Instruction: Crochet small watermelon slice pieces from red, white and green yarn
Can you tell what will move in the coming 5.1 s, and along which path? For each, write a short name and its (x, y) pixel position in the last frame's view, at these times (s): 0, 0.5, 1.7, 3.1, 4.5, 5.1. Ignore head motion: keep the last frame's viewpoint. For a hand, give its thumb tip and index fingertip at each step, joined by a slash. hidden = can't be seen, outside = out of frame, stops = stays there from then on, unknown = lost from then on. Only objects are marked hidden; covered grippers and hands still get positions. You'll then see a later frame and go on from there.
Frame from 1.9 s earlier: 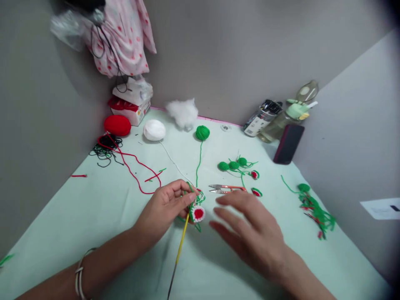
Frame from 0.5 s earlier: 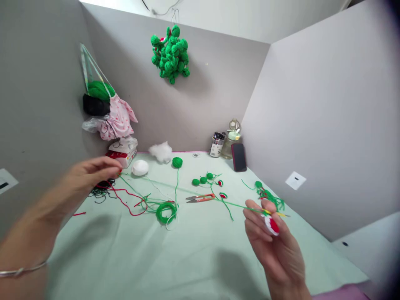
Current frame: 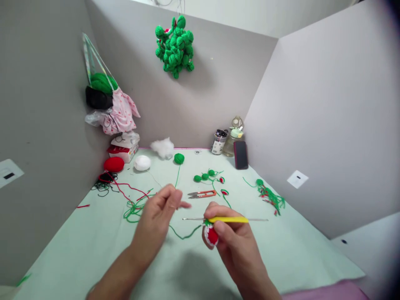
yellow-handled crochet hook: (228, 220) (243, 229) (233, 219) (237, 213) (240, 233) (240, 229)
red, white and green crochet circle: (211, 234) (218, 232) (204, 229) stops
loose coil of green yarn: (139, 210) (146, 212) (161, 209) stops
left hand: (179, 184)/(171, 208) (191, 238)/(201, 248) (204, 225)/(201, 204) (204, 225)/(200, 206) (200, 223)/(197, 204) (205, 224)/(201, 207)
right hand: (220, 221)/(210, 216) (224, 221)/(216, 215) (218, 218)/(209, 218) (227, 215)/(219, 223) (218, 225)/(209, 227) (215, 226)/(207, 227)

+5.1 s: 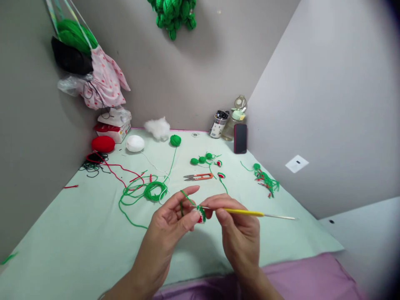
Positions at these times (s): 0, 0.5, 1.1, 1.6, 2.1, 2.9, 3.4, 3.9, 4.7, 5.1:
yellow-handled crochet hook: (242, 212) (238, 210) (248, 208) (255, 223) (250, 222) (242, 199) (240, 210) (250, 208) (248, 208) (247, 219)
red, white and green crochet circle: (200, 215) (199, 214) (195, 215) (194, 211) (194, 209) (196, 218) stops
left hand: (202, 207)/(198, 188) (201, 207)/(197, 188) (199, 207)/(196, 191) (199, 204)/(196, 187) (199, 201)/(198, 187) (197, 208)/(201, 190) (205, 210)/(200, 191) (204, 210)/(198, 191) (206, 213)/(195, 186) (205, 213)/(191, 180)
right hand: (214, 208)/(204, 210) (218, 205)/(210, 208) (226, 206)/(214, 211) (221, 213)/(208, 212) (218, 211)/(209, 208) (226, 199)/(217, 206) (218, 207)/(210, 209) (228, 207)/(217, 212) (226, 207)/(215, 213) (219, 213)/(208, 217)

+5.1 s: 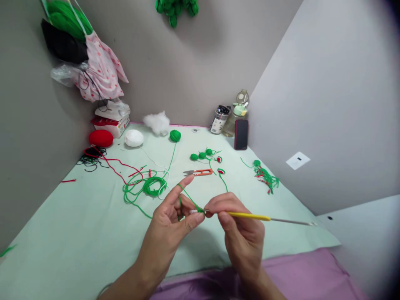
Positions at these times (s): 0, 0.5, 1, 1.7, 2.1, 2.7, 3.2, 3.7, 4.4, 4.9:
yellow-handled crochet hook: (249, 216) (253, 208) (243, 199) (215, 257) (241, 217) (242, 204) (253, 210) (252, 233) (247, 209) (242, 213)
left hand: (205, 209)/(191, 176) (202, 202)/(197, 182) (202, 205)/(196, 184) (201, 207)/(195, 184) (203, 206)/(195, 184) (203, 204)/(199, 186) (199, 204)/(197, 188) (196, 204)/(197, 194) (197, 199)/(190, 179) (202, 204)/(196, 184)
right hand: (219, 210)/(208, 213) (227, 204)/(216, 206) (225, 198)/(215, 203) (206, 220)/(193, 216) (211, 208)/(201, 208) (218, 200)/(209, 203) (227, 209)/(214, 210) (220, 222)/(205, 218) (222, 204)/(213, 207) (212, 209)/(202, 208)

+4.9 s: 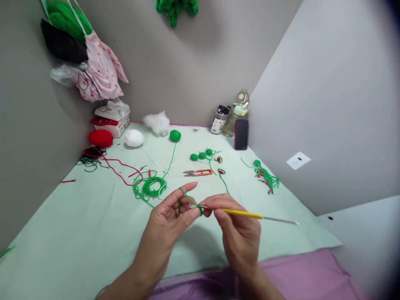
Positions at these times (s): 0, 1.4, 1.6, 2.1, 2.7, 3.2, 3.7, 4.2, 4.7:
yellow-handled crochet hook: (241, 213) (251, 210) (239, 215) (237, 207) (238, 195) (239, 206) (239, 210) (249, 203) (249, 206)
left hand: (201, 205)/(195, 184) (196, 200)/(193, 182) (203, 203)/(197, 183) (202, 203)/(197, 184) (206, 210)/(202, 190) (201, 205)/(200, 191) (204, 206)/(196, 183) stops
right hand: (211, 209)/(201, 208) (221, 205)/(208, 206) (211, 207)/(200, 207) (215, 202)/(205, 205) (223, 197)/(215, 204) (216, 203)/(208, 204) (213, 206)/(209, 206) (226, 204)/(216, 207) (220, 206)/(210, 208)

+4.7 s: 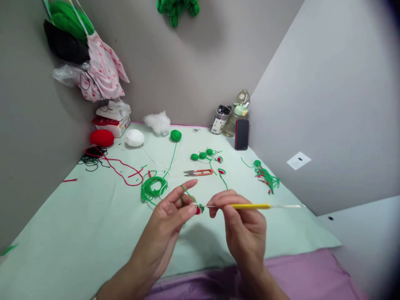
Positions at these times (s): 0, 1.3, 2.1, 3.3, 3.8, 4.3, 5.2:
yellow-handled crochet hook: (250, 206) (217, 254) (240, 203) (249, 187) (240, 189) (240, 190) (251, 201)
red, white and green crochet circle: (198, 208) (198, 212) (201, 210) (231, 211) (219, 215) (213, 211) (198, 210)
left hand: (200, 202)/(197, 183) (201, 204)/(196, 184) (202, 202)/(199, 188) (135, 165)/(135, 175) unknown
right hand: (221, 205)/(211, 208) (208, 219)/(194, 214) (219, 202)/(210, 206) (246, 189)/(238, 196) (232, 192)/(226, 202) (231, 190)/(224, 198) (230, 201)/(218, 204)

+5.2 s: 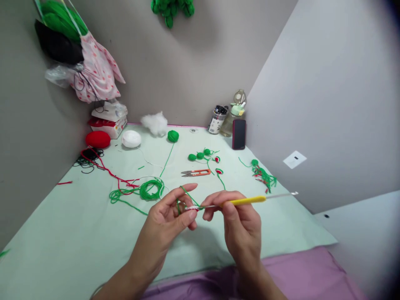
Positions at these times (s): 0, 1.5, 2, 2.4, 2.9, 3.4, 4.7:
yellow-handled crochet hook: (246, 201) (239, 200) (237, 240) (241, 207) (245, 200) (244, 200) (238, 207)
right hand: (225, 200)/(213, 204) (216, 198)/(208, 200) (210, 217)/(196, 212) (217, 204)/(207, 207) (219, 200)/(211, 203) (224, 202)/(212, 206) (216, 203)/(206, 206)

